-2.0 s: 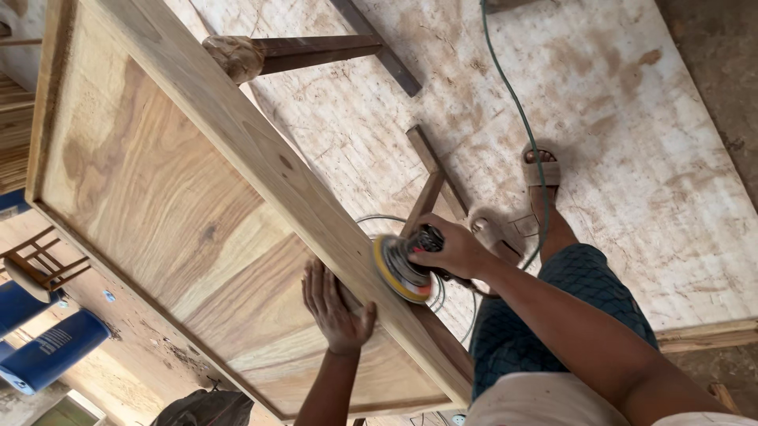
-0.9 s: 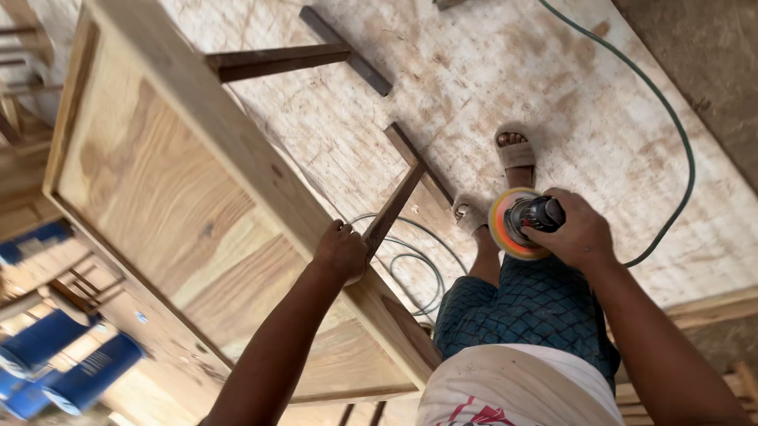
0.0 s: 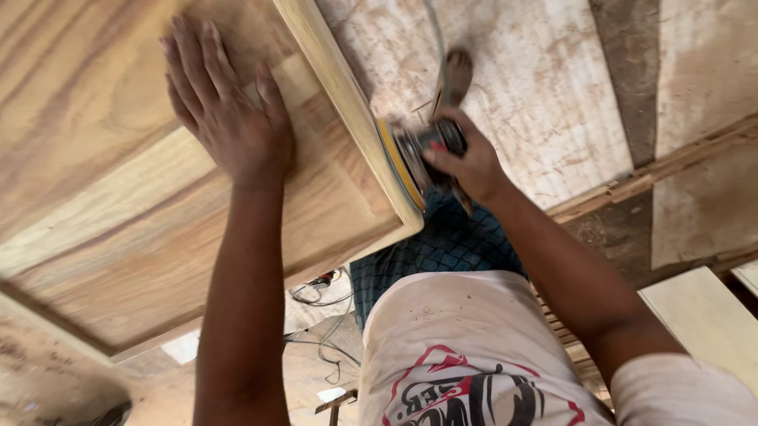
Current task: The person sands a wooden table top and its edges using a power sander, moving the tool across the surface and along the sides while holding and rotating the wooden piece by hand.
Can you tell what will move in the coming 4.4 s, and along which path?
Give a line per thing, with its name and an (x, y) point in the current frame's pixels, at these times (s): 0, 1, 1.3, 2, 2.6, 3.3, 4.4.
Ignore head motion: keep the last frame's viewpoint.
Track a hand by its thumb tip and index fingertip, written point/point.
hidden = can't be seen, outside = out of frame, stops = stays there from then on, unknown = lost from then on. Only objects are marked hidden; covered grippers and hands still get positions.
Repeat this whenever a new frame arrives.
orbital sander with yellow pad: (419, 156) (444, 230) (441, 217) (416, 242) (420, 199) (425, 178) (433, 217)
left hand: (259, 64)/(205, 24) (237, 68)/(171, 42) (249, 57)/(194, 19) (353, 104)/(316, 41) (359, 131)/(326, 72) (366, 144)/(355, 91) (356, 130)/(341, 79)
right hand: (423, 153)/(429, 115) (429, 247)/(466, 206) (425, 252)/(462, 224) (421, 238)/(447, 227) (429, 200)/(440, 180) (428, 182)/(436, 150) (436, 220)/(445, 190)

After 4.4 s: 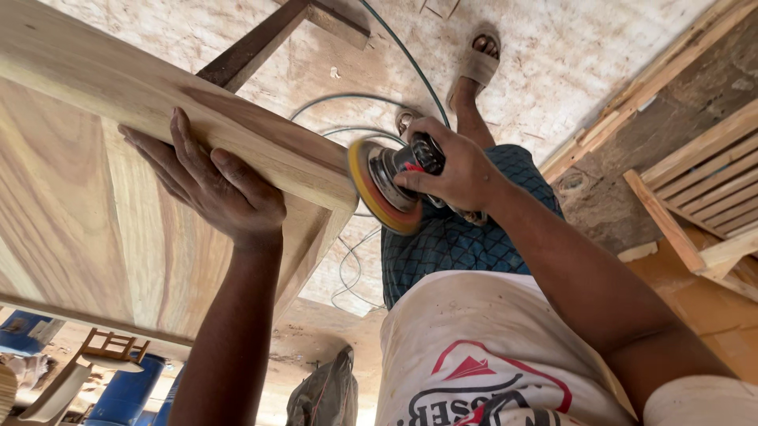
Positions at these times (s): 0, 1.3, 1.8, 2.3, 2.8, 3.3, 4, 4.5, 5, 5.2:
orbital sander with yellow pad: (398, 175) (353, 134) (378, 187) (341, 129) (380, 173) (386, 234) (378, 167) (379, 234) (373, 187) (361, 225)
left hand: (213, 157)/(172, 113) (202, 151)/(163, 103) (204, 148)/(167, 103) (195, 149)/(158, 103) (196, 148)/(161, 102) (198, 134)/(167, 90) (193, 129)/(157, 99) (199, 130)/(158, 100) (209, 122)/(176, 100) (201, 128)/(160, 108)
right hand: (397, 179)/(405, 132) (348, 133)/(361, 78) (380, 196)/(402, 167) (331, 123)/(355, 70) (388, 172)/(405, 149) (395, 225)/(407, 195) (384, 166)/(390, 131) (388, 237)/(408, 218) (379, 197)/(401, 159) (364, 243)/(395, 227)

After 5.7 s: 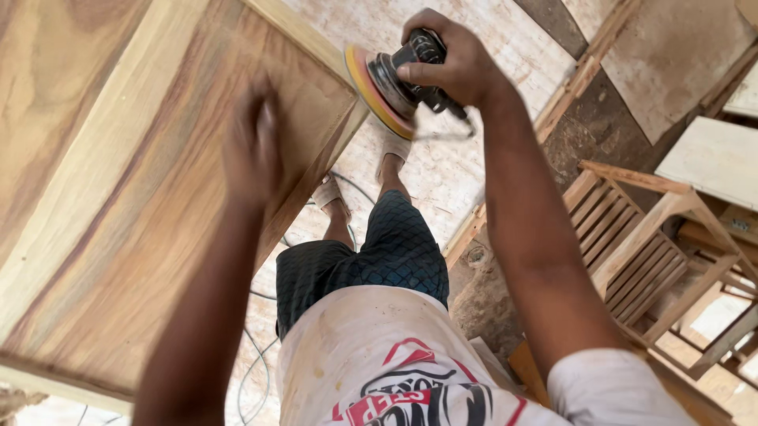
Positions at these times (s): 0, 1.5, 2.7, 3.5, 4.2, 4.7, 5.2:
orbital sander with yellow pad: (396, 83) (420, 101) (384, 129) (334, 188) (354, 169) (386, 97) (390, 87)
left hand: (269, 119)/(263, 88) (259, 200)/(231, 195) (169, 322)/(151, 314) (128, 361)/(107, 365) (361, 139)/(359, 120) (395, 49)/(398, 30) (377, 59)/(372, 34)
right hand: (406, 78)/(415, 45) (422, 99)/(417, 74) (376, 148)/(408, 118) (332, 212)/(340, 162) (389, 173)/(366, 137) (421, 95)/(387, 44) (425, 80)/(375, 43)

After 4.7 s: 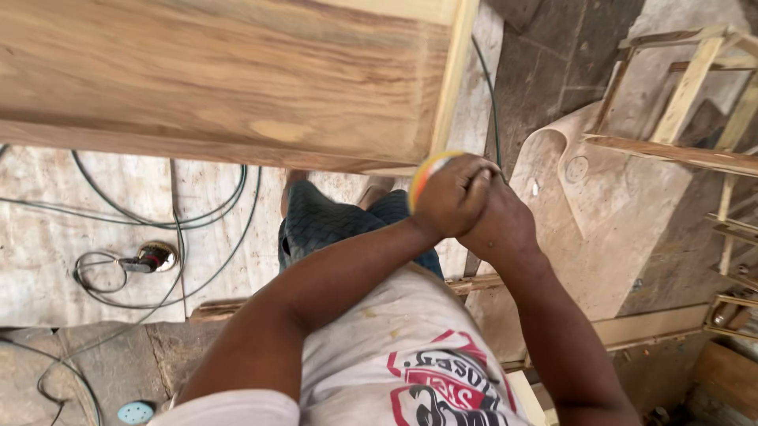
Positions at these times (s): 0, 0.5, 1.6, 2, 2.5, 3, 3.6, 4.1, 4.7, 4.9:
orbital sander with yellow pad: (443, 187) (452, 187) (310, 173) (303, 174) (457, 169) (395, 167) (271, 161) (227, 145) (428, 164) (406, 164)
left hand: (486, 179)/(494, 173) (478, 172)/(488, 159) (322, 145)/(335, 130) (304, 131)/(319, 118) (478, 150)/(485, 135) (411, 146)/(424, 133) (275, 124)/(292, 112) unknown
right hand: (455, 209)/(475, 168) (464, 205)/(469, 159) (336, 193)/(337, 128) (321, 182)/(314, 129) (471, 187)/(468, 134) (419, 186)/(417, 130) (294, 192)/(293, 112) (243, 152)/(242, 118) (444, 186)/(452, 127) (422, 190)/(426, 125)

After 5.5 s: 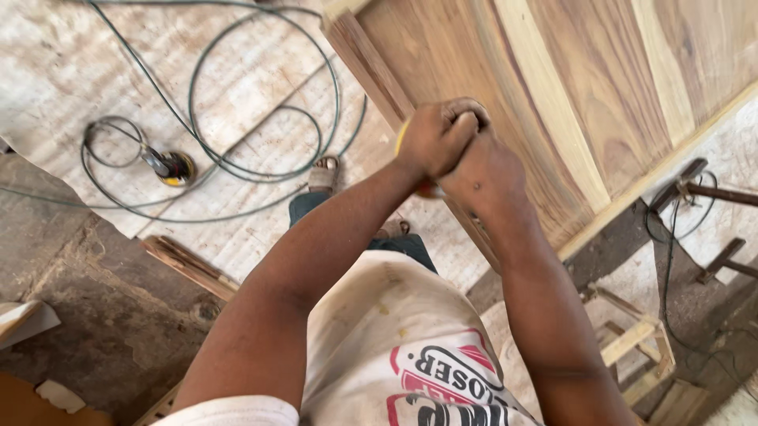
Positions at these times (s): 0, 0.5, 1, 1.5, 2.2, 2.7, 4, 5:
orbital sander with yellow pad: (432, 144) (436, 149) (486, 213) (424, 110) (391, 68) (428, 128) (512, 237) (412, 77)
left hand: (473, 122)/(482, 125) (474, 126)/(482, 127) (522, 204)/(529, 201) (451, 81)/(465, 87) (410, 23)/(431, 36) (459, 103)/(474, 107) (549, 237)/(554, 239) (387, 27)/(402, 42)
right hand: (435, 171)/(475, 126) (434, 178)/(467, 144) (478, 239)/(511, 199) (419, 138)/(446, 103) (387, 97)/(415, 72) (421, 153)/(460, 111) (500, 260)/(532, 231) (376, 73)/(389, 49)

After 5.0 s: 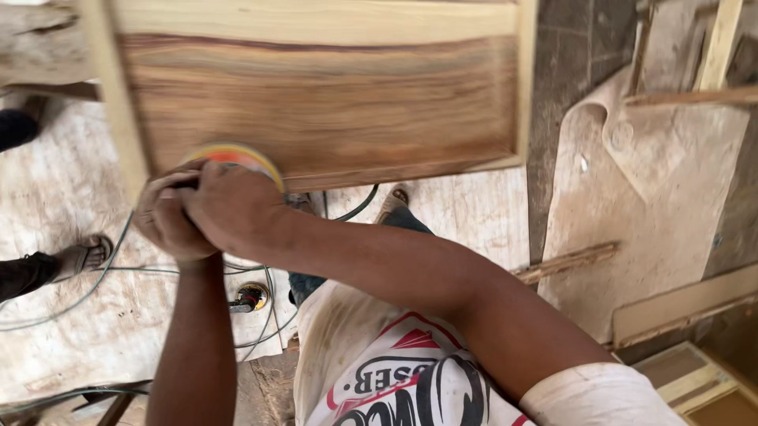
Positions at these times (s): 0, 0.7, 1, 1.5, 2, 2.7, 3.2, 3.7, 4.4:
orbital sander with yellow pad: (231, 180) (516, 170) (477, 179) (240, 183) (367, 173) (420, 168) (223, 174) (337, 170) (450, 175)
left hand: (167, 195)/(192, 178) (528, 157)/(535, 155) (494, 170)/(500, 169) (214, 178)/(235, 170) (360, 151)/(372, 148) (425, 150)/(431, 148) (194, 166)/(210, 158) (310, 163)/(327, 162) (472, 169)/(475, 168)
right hand: (207, 217)/(196, 186) (504, 208)/(526, 157) (471, 213)/(486, 171) (252, 216)/(238, 179) (364, 196)/(355, 152) (409, 177)/(411, 137) (214, 219)/(207, 181) (316, 201)/(322, 172) (450, 195)/(465, 162)

